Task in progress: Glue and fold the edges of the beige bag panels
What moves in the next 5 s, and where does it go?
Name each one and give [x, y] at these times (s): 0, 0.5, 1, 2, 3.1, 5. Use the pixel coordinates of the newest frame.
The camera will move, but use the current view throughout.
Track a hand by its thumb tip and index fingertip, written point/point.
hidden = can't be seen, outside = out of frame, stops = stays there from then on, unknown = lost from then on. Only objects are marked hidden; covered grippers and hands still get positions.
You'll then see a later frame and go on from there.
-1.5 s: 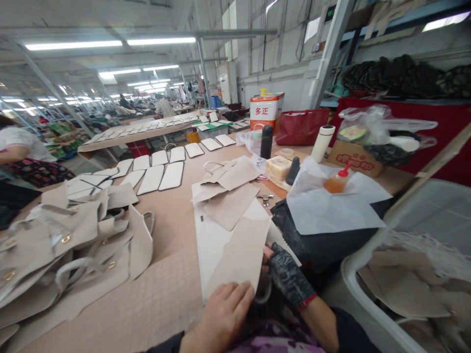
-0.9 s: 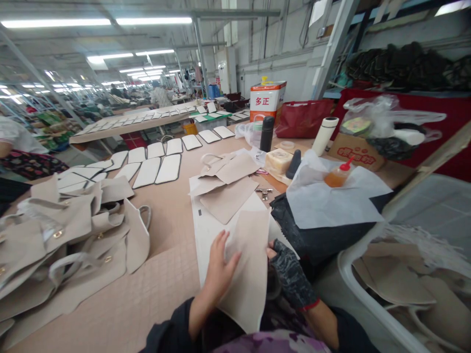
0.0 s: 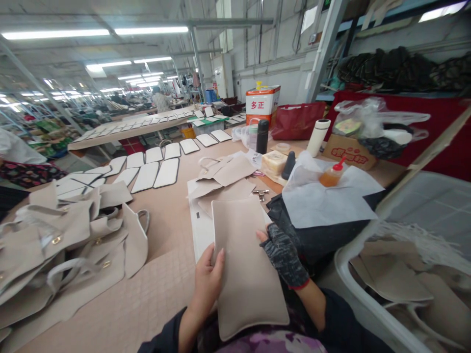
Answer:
beige bag panel: [246, 263] [253, 258] [261, 269] [328, 241] outside hidden
left hand: [224, 252]/[225, 244] [231, 243]/[232, 236] [241, 250]/[244, 241] [309, 228]/[302, 219] unknown
right hand: [259, 231]/[262, 232] [270, 238]/[273, 231] [281, 215]/[280, 224] [386, 298]/[358, 283] outside unknown

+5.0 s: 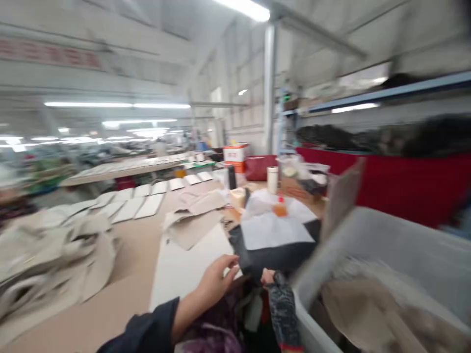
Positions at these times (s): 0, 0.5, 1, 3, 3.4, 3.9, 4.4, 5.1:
beige bag panel: [180, 216] [170, 219] [156, 257] [153, 284] [154, 290] [160, 288] [158, 293] [155, 296]
left hand: [231, 271]/[234, 263] [170, 223]/[172, 220] [143, 269]/[156, 261] [143, 273]/[144, 271] [150, 274]/[149, 274] [147, 271]/[146, 272] [147, 250]/[155, 241] [141, 246]/[146, 250]

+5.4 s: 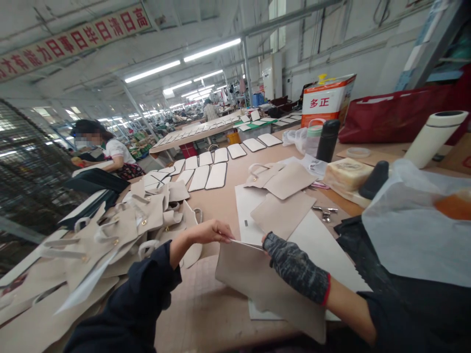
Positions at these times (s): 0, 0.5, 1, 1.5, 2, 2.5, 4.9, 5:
beige bag panel: [265, 284] [279, 277] [277, 281] [281, 292] [284, 292] [291, 296] hidden hidden
left hand: [234, 243]/[237, 244] [251, 253]/[254, 255] [251, 255]/[244, 265] [260, 264]/[257, 272] [269, 259]/[272, 266] [283, 264]/[286, 269] [288, 233]/[283, 227] [282, 231]/[280, 229]
right hand: [269, 254]/[261, 246] [278, 249]/[270, 248] [278, 255]/[273, 247] [289, 260]/[284, 254] [291, 254]/[286, 236] [308, 256]/[307, 257] outside [470, 334]/[435, 327]

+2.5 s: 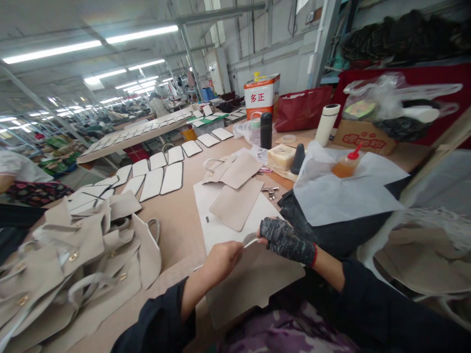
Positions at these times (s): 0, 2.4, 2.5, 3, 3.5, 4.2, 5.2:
beige bag panel: [236, 203] [235, 201] [234, 201] [231, 229] [242, 252] [252, 258] [272, 266]
left hand: [239, 252]/[244, 255] [244, 221]/[240, 216] [239, 221]/[237, 219] [240, 256]/[243, 260] [223, 236]/[222, 234] [230, 243]/[228, 240] [248, 254]/[246, 250]
right hand: [258, 237]/[258, 238] [398, 266]/[378, 268] [350, 254]/[336, 258] [244, 235]/[243, 240] [261, 256]/[252, 252] [271, 250]/[273, 257] unknown

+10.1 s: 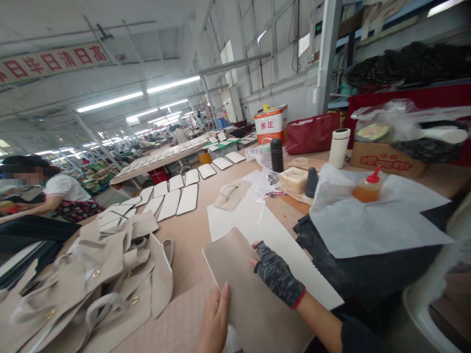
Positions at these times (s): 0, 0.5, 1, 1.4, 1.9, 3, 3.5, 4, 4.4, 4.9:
beige bag panel: [250, 292] [246, 285] [248, 300] [258, 323] [251, 326] hidden hidden [203, 277] [226, 270] [267, 285]
left hand: [232, 288]/[234, 285] [231, 283]/[232, 279] [230, 293]/[235, 285] [230, 297]/[236, 293] [221, 283]/[225, 285] unknown
right hand: [252, 258]/[250, 247] [248, 249]/[246, 243] [242, 245]/[243, 251] [241, 254]/[241, 256] [253, 279]/[251, 279] unknown

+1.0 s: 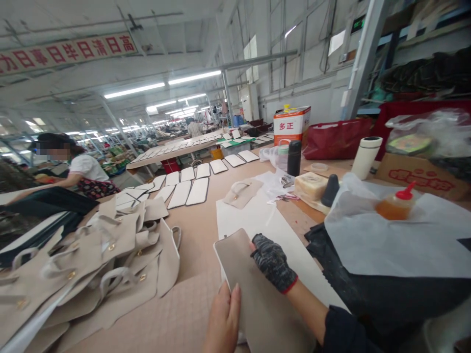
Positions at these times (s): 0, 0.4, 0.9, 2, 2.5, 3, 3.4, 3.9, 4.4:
beige bag panel: [258, 294] [262, 313] [253, 309] hidden hidden [219, 261] [237, 259] [270, 278] [321, 302]
left hand: [238, 284]/[242, 278] [238, 289]/[243, 285] [231, 273]/[233, 276] unknown
right hand: [252, 241]/[251, 247] [250, 250]/[249, 251] [261, 276]/[257, 275] unknown

